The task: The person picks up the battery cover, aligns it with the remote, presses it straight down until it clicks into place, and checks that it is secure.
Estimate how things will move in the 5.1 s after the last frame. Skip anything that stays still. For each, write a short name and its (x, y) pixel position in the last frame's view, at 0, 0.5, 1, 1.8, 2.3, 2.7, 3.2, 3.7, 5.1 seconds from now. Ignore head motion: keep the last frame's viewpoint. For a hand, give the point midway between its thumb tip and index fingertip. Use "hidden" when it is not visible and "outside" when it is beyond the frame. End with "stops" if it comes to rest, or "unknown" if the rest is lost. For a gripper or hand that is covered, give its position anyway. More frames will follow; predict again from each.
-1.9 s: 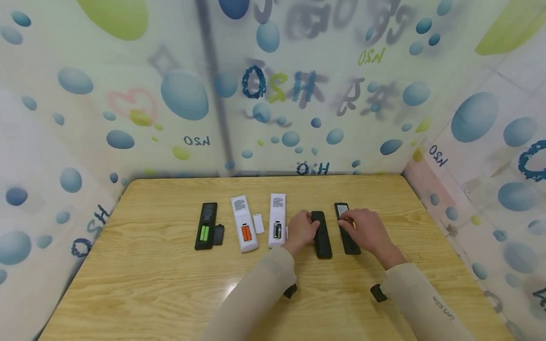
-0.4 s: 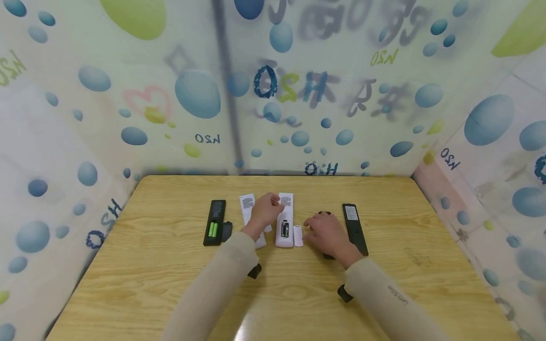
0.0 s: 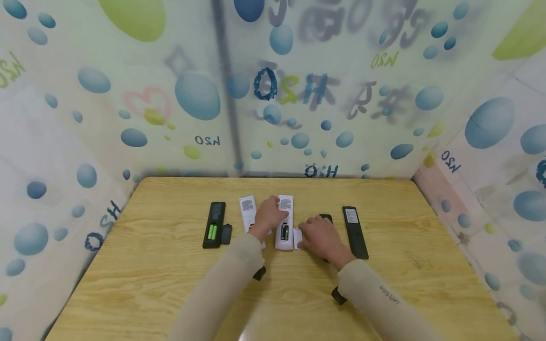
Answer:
white battery cover: (297, 239) (297, 238) (299, 238) (303, 236) (309, 237) (309, 241) (308, 242) (307, 242) (293, 239)
right hand: (294, 237) (294, 237) (297, 233) (301, 229) (307, 230) (306, 234) (306, 236) (304, 235) (292, 233)

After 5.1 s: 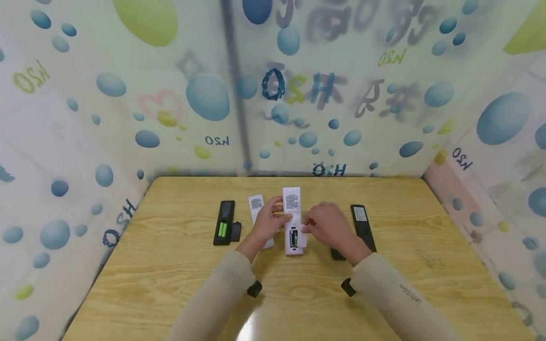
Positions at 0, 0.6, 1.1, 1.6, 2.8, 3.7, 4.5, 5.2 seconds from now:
white battery cover: (302, 236) (296, 237) (294, 239) (293, 239) stops
right hand: (300, 230) (292, 232) (290, 236) (290, 235) (295, 227) stops

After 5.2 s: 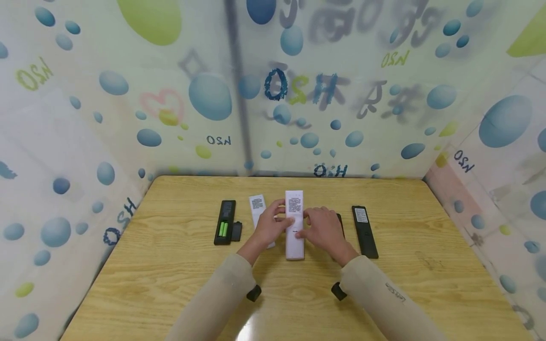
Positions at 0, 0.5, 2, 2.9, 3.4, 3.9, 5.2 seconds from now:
white remote with black batteries: (294, 224) (295, 225) (310, 227) (309, 231) stops
white battery cover: (294, 243) (295, 244) (312, 245) stops
left hand: (287, 209) (288, 208) (301, 212) (301, 216) (299, 215) (279, 204) (247, 207)
right hand: (295, 227) (296, 226) (327, 217) (327, 221) (327, 223) (319, 223) (277, 226)

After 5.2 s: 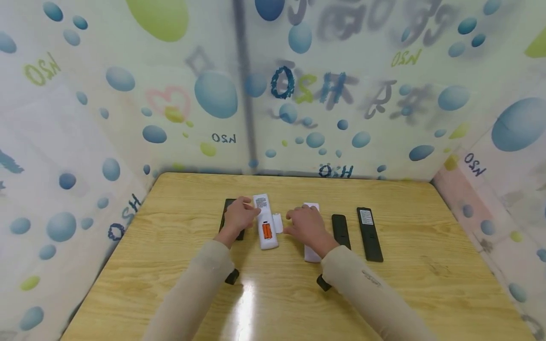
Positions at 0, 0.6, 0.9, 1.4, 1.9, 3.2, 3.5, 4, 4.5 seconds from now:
white remote with orange batteries: (265, 222) (265, 222) (265, 221) (265, 221) (265, 222) (270, 214) (272, 211) (283, 216) (289, 218)
white battery cover: (278, 224) (278, 224) (277, 222) (278, 222) (278, 223) (287, 223) (291, 222) (302, 230) (309, 234)
left hand: (251, 206) (254, 207) (256, 207) (257, 210) (259, 211) (260, 201) (263, 196) (276, 202) (281, 204)
right hand: (281, 226) (276, 221) (274, 219) (275, 221) (275, 216) (283, 215) (287, 214) (298, 221) (305, 226)

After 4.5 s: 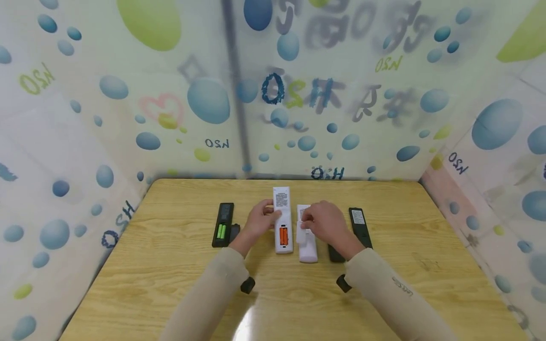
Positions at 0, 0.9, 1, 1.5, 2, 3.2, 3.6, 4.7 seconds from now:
white battery cover: (301, 232) (286, 234) stops
right hand: (298, 226) (282, 229) (281, 228) (279, 229) (280, 230) (286, 224) stops

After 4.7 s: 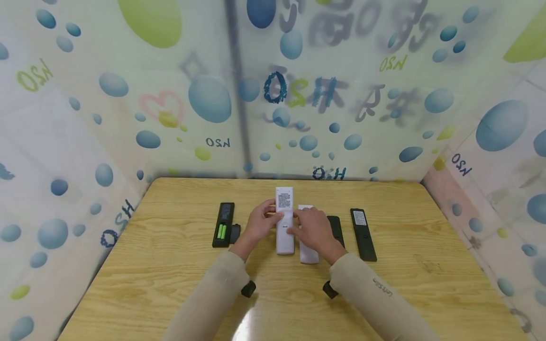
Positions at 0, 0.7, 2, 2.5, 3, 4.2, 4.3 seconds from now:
white remote with orange batteries: (285, 220) (285, 220) (282, 228) (282, 233) stops
white battery cover: (285, 238) (285, 238) (282, 246) stops
left hand: (277, 206) (277, 207) (275, 212) (274, 219) stops
right hand: (286, 226) (286, 223) (290, 223) (297, 225) stops

